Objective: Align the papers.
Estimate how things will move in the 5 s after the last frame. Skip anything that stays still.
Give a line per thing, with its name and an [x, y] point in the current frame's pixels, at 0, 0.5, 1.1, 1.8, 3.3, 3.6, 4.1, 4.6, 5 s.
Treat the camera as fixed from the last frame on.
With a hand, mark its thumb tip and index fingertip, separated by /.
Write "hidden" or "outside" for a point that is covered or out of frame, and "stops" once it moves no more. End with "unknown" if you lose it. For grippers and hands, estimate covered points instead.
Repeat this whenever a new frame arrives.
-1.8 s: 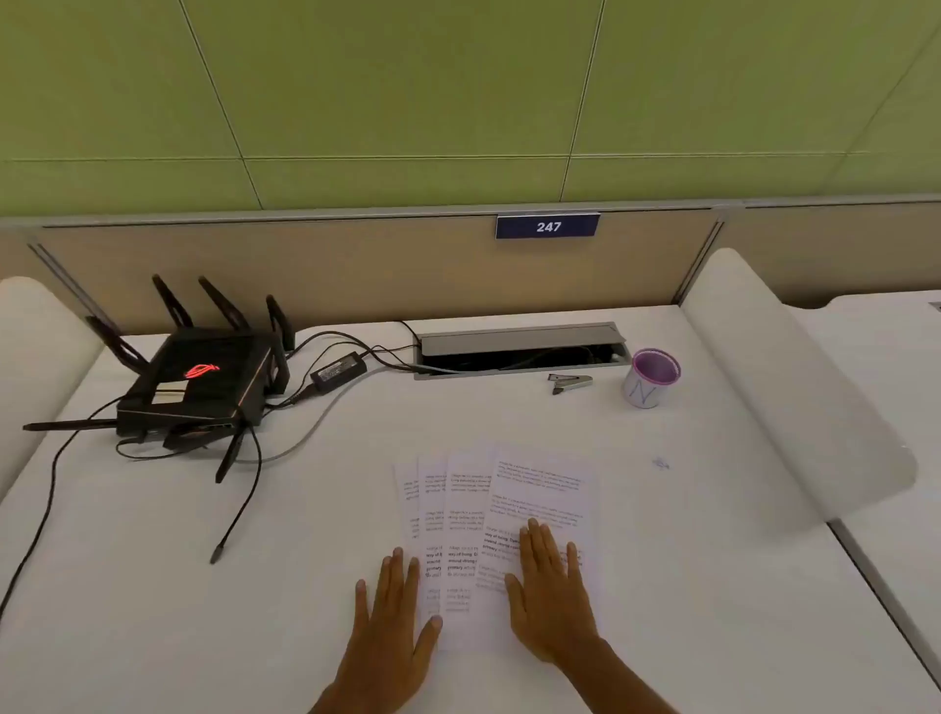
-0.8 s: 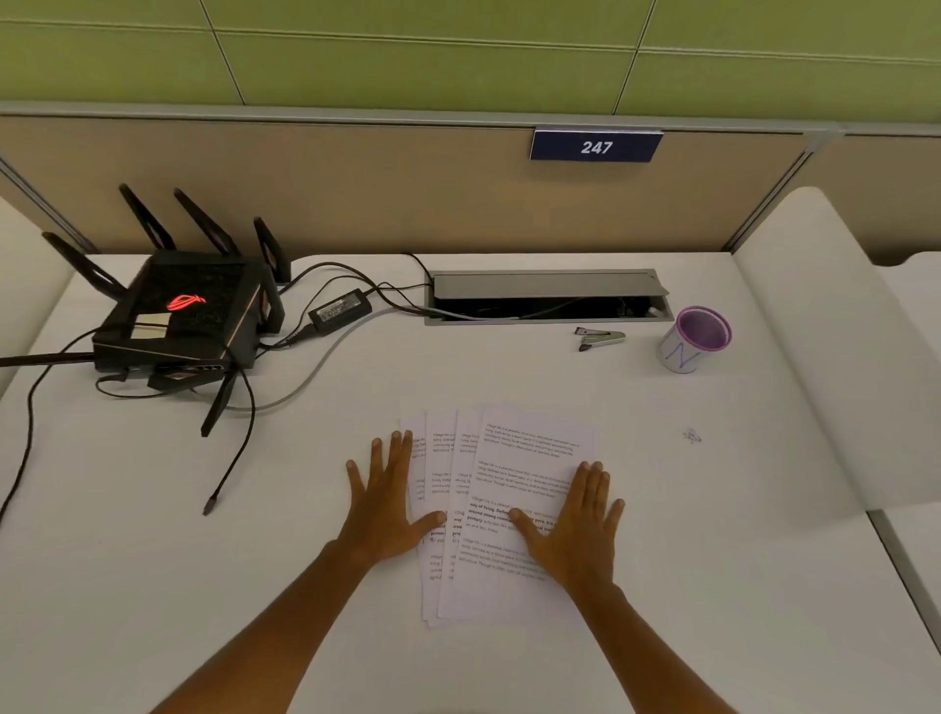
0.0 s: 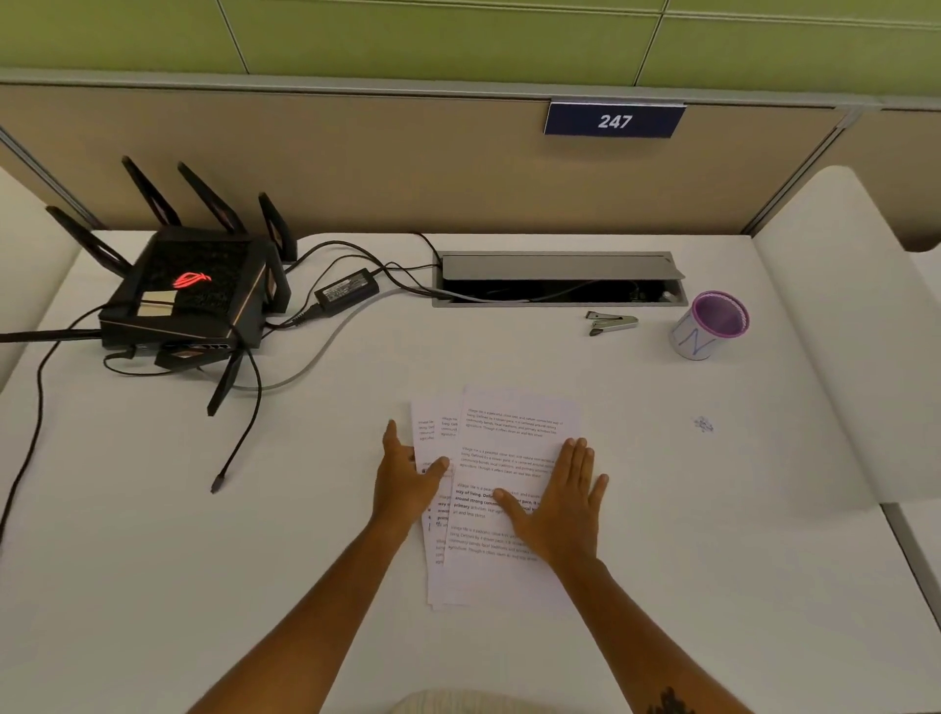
stack of printed white papers: [497, 498] [504, 498] [506, 501] [499, 462] [426, 400] [439, 408] [471, 433] [486, 429] [467, 445]
left hand: [447, 459]/[397, 421] [467, 478]/[430, 421] [467, 484]/[428, 447] [459, 451]/[447, 427] [400, 442]/[386, 414] [415, 450]/[390, 415] [383, 440]/[373, 419] [402, 448]/[399, 432] [384, 444]/[375, 429]
right hand: [497, 488]/[574, 442] [500, 489]/[575, 444] [499, 489]/[575, 443] [540, 450]/[546, 424] [544, 485]/[545, 470] [518, 466]/[521, 446] [563, 444]/[564, 425] [558, 463]/[563, 449] [562, 461]/[562, 450]

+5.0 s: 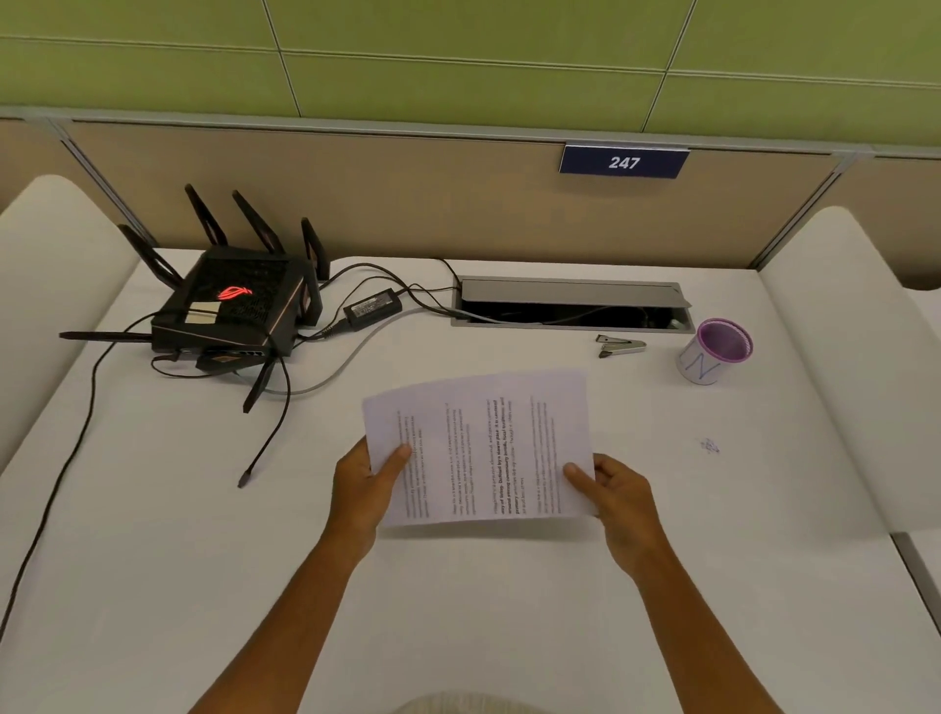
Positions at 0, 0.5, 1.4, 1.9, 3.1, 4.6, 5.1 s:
stack of printed white papers: [479, 449] [492, 444] [502, 446] [454, 412] [488, 451] [506, 458] [505, 449]
left hand: [403, 443]/[395, 429] [425, 481]/[412, 458] [461, 457]/[456, 440] [430, 437]/[426, 414] [418, 475]/[414, 466] [439, 467]/[429, 439] [460, 440]/[446, 417]
right hand: [569, 467]/[569, 458] [540, 461]/[545, 441] [549, 457]/[544, 445] [541, 491]/[540, 471] [560, 471]/[560, 456] [545, 455]/[544, 442] [543, 457]/[543, 446]

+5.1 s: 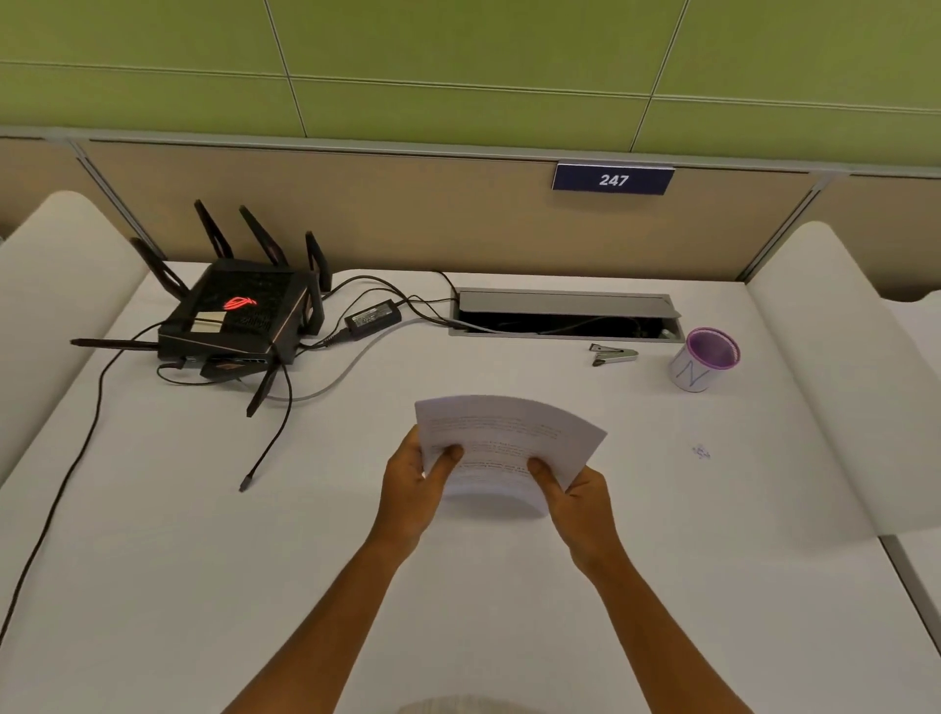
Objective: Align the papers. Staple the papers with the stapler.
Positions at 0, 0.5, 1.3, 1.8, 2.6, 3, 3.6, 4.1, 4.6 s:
stack of printed white papers: [500, 449] [499, 469] [492, 494] [492, 488] [477, 498] [465, 506] [439, 542] [434, 568] [426, 574]
small metal stapler: [613, 355] [613, 355] [613, 355] [613, 355] [598, 359] [575, 384] [538, 433] [529, 455] [525, 464]
left hand: [456, 440]/[444, 418] [459, 456]/[450, 441] [438, 429]/[440, 431] [452, 420]/[457, 428] [470, 425]/[474, 427] [472, 432]/[477, 436] [464, 467]/[464, 477] [469, 481]/[470, 484] [466, 485]/[468, 488]
right hand: [537, 457]/[536, 447] [533, 471]/[534, 462] [525, 485]/[524, 477] [596, 390]/[600, 373] [601, 368]/[600, 354] [575, 375]/[565, 376] [524, 454]/[517, 428] [512, 476]/[504, 443] [509, 480]/[501, 457]

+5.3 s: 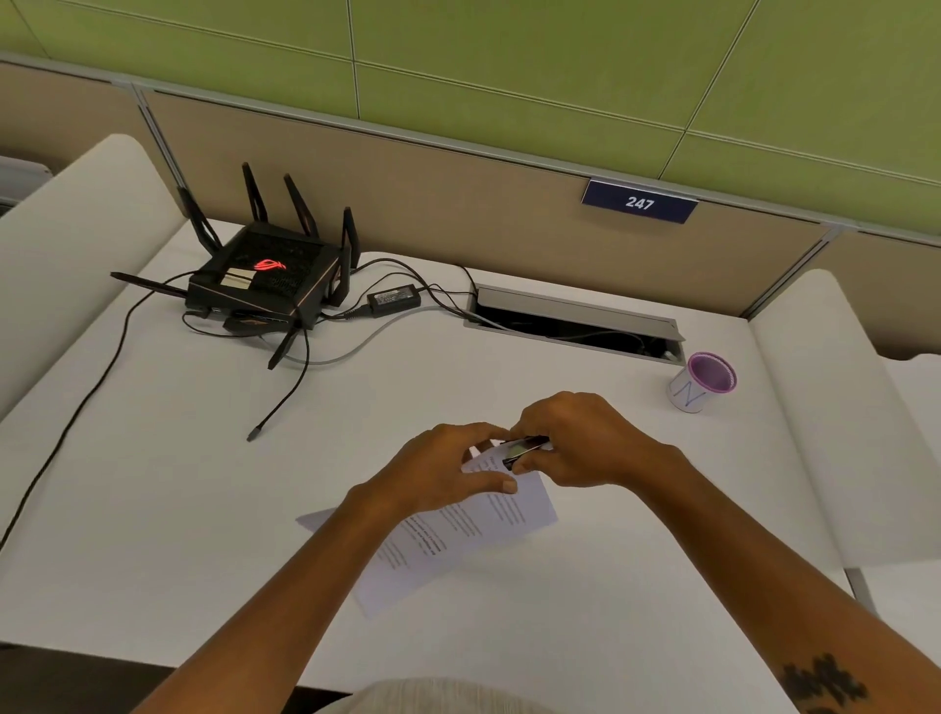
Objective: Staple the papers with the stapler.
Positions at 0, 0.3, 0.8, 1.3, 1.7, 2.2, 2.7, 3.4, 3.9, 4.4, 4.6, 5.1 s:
stack of printed white papers: [431, 533] [448, 530] [476, 543] [444, 527] [444, 528] [472, 507] [490, 462] [503, 428] [521, 441] [510, 508] [508, 512] [511, 530]
small metal stapler: [526, 448] [525, 442] [516, 441] [516, 441] [544, 399] [573, 408] [627, 463] [540, 476] [538, 487] [649, 461] [654, 460] [639, 469]
left hand: [513, 476]/[506, 434] [526, 466]/[523, 437] [519, 459]/[513, 451] [486, 460]/[486, 451] [479, 455]/[476, 447] [471, 429]/[469, 424] [462, 393]/[468, 397] [488, 383]/[499, 373] [496, 394]/[508, 386] [443, 395]/[403, 358] [438, 399]/[398, 353] [532, 383]/[500, 308]
right hand: [509, 457]/[501, 438] [507, 448]/[501, 435] [502, 451]/[491, 435] [499, 453]/[484, 424] [526, 423]/[517, 383] [557, 414]/[558, 401] [604, 430]/[593, 450] [477, 476]/[528, 416] [527, 466]/[550, 423] [585, 433]/[584, 421] [583, 437]/[584, 424] [572, 448]/[569, 434]

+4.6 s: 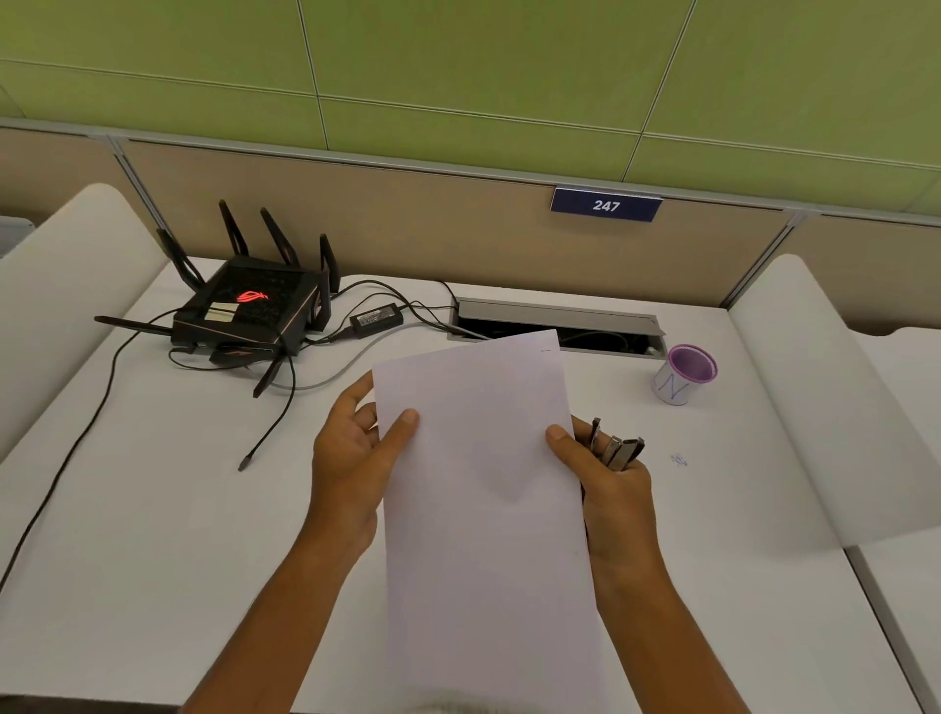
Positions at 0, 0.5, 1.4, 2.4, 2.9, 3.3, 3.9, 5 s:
stack of printed white papers: [485, 515] [488, 531] [486, 538] [531, 457] [491, 478] [454, 455] [431, 412] [433, 404]
small metal stapler: [616, 450] [602, 459] [602, 465] [509, 475] [596, 445] [557, 445] [496, 392] [508, 382]
left hand: [412, 411]/[371, 370] [498, 387]/[462, 318] [468, 340]/[467, 302] [517, 534]/[500, 444] [456, 468]/[457, 437] [425, 431]/[419, 403] [409, 389]/[392, 366] [430, 400]/[401, 366]
right hand: [551, 435]/[551, 422] [540, 446]/[538, 434] [542, 452]/[543, 432] [463, 461]/[486, 412] [554, 432]/[569, 414] [518, 454]/[522, 446] [474, 398]/[481, 404] [499, 377]/[500, 385]

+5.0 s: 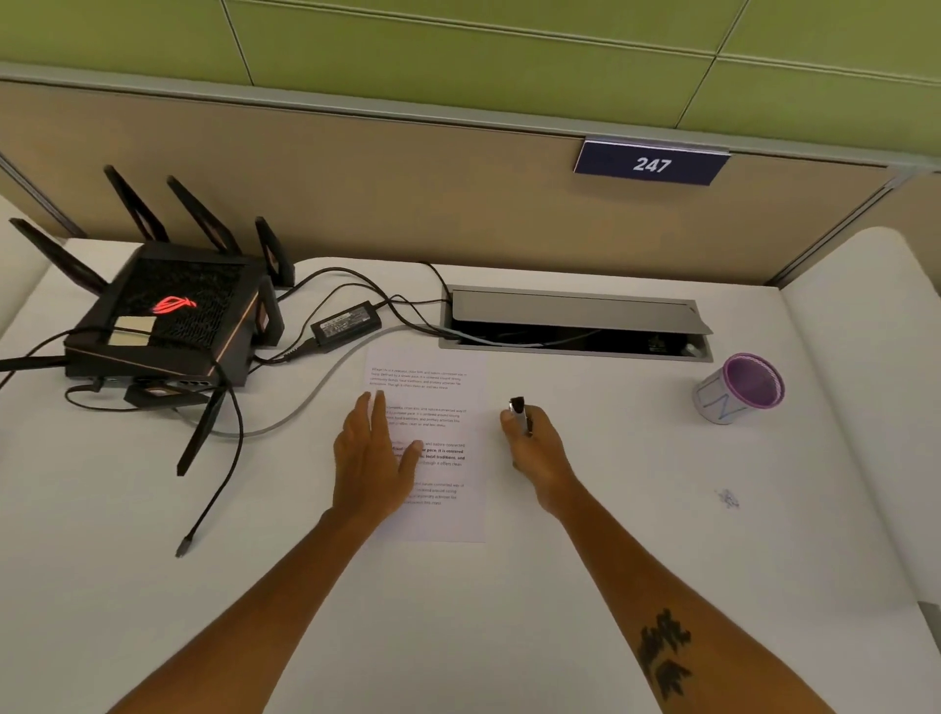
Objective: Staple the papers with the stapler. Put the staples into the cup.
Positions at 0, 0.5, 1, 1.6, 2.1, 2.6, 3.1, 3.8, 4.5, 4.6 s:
small metal stapler: [520, 415] [589, 388] [605, 368] [605, 367] [620, 371] stops
small pile of loose staples: [728, 498] [728, 498] [728, 498] [728, 498] [728, 498] [728, 498] [728, 498] [720, 488] [703, 493] [702, 492]
left hand: [421, 442]/[380, 396] [486, 476]/[444, 421] [495, 489]/[450, 438] [502, 488]/[459, 441] [561, 496]/[518, 440] [651, 532]/[605, 465] [693, 542]/[648, 470] [665, 532]/[634, 478] stops
right hand: [509, 411]/[509, 416] [589, 399]/[591, 384] [614, 377]/[609, 358] [615, 378]/[614, 353] [646, 431]/[653, 400] [728, 500]/[741, 468] [771, 521]/[776, 494] [744, 504]/[726, 494] [730, 512]/[716, 502] [736, 515]/[719, 506]

